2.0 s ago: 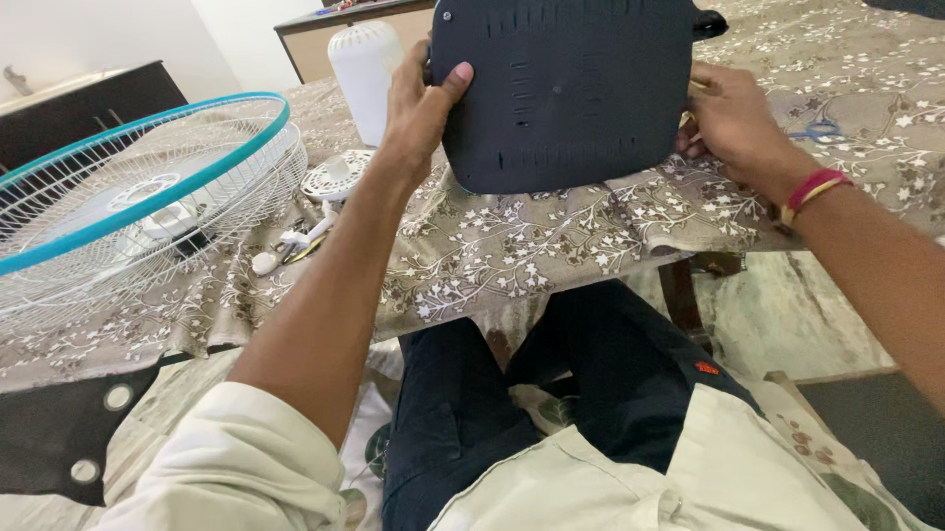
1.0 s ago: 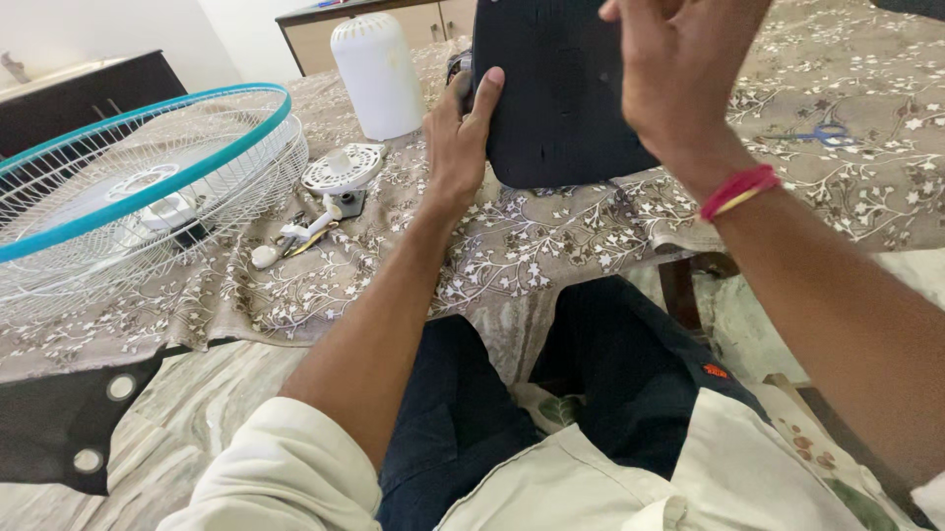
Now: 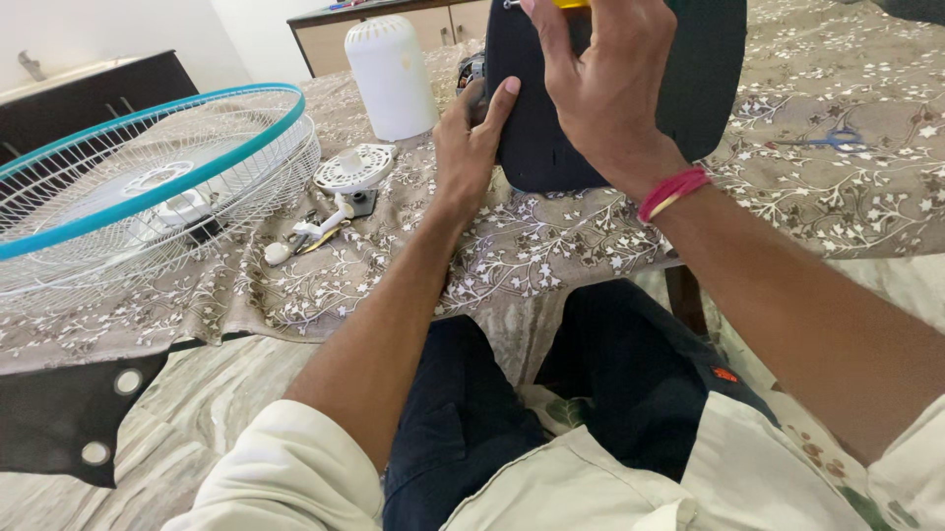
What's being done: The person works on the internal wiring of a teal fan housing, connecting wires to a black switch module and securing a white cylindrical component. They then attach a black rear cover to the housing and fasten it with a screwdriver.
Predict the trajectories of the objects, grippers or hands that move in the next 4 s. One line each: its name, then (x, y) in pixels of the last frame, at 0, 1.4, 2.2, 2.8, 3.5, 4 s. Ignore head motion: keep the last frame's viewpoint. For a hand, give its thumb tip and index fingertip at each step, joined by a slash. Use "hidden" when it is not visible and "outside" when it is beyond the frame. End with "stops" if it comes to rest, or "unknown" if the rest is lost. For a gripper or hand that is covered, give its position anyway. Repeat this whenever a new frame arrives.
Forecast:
yellow screwdriver: hidden hidden (535, 3) outside hidden hidden
left hand: (512, 81)/(503, 87) (537, 119)/(488, 81) stops

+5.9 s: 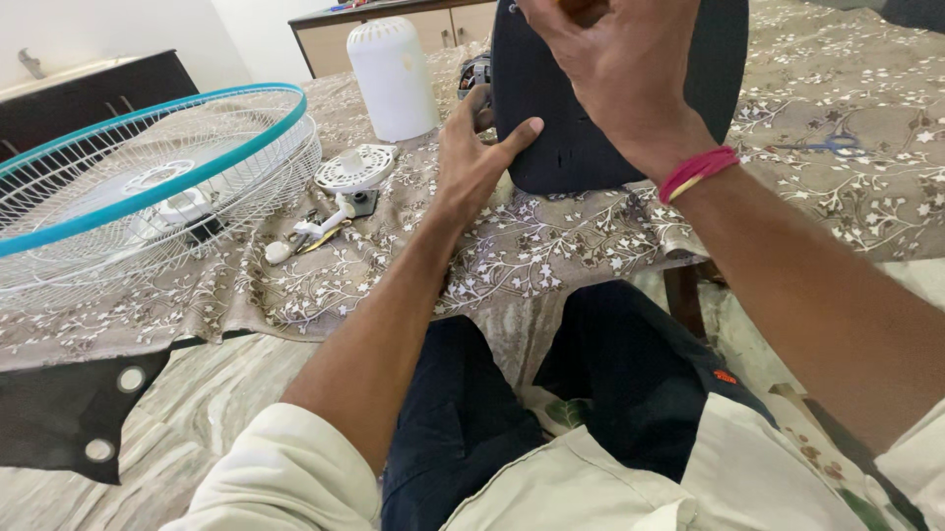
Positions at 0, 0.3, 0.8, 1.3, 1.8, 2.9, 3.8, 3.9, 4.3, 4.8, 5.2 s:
yellow screwdriver: hidden hidden hidden (547, 1) (548, 6) hidden (608, 128) (609, 129) (640, 112) (630, 159) (627, 169)
small silver screw: (512, 9) (515, 6) (513, 5) (513, 8) (512, 10) hidden hidden (532, 1) stops
left hand: (545, 124)/(507, 92) (547, 121)/(510, 90) (543, 122)/(510, 91) (545, 123)/(507, 94) (543, 126)/(507, 94) (502, 120)/(478, 110) (313, 210)/(296, 213) (309, 209)/(295, 212) (428, 152)/(414, 154) (538, 182)/(524, 178) (539, 175)/(525, 178)
right hand: outside/(547, 14) outside/(542, 14) (556, 0)/(546, 21) (533, 2)/(533, 8) (530, 6)/outside unknown

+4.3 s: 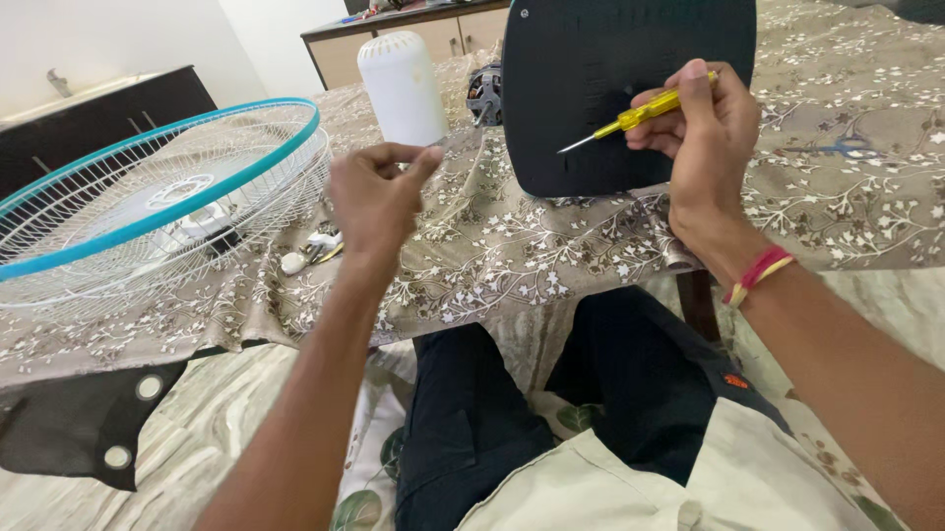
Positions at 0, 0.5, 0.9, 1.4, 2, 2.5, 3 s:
yellow screwdriver: (638, 115) (629, 163) (627, 172) (624, 173) (620, 169) (600, 187) (581, 196)
left hand: (430, 161)/(417, 163) (540, 187)/(525, 183) (540, 180)/(527, 183) (534, 174)/(500, 148) (527, 188)/(508, 152) (529, 193)/(521, 161) (528, 191)/(519, 162)
right hand: (692, 58)/(668, 84) (620, 166)/(632, 148) (619, 175)/(628, 161) (616, 175)/(627, 164) (613, 168)/(627, 153) (584, 180)/(601, 173) (561, 196)/(574, 183)

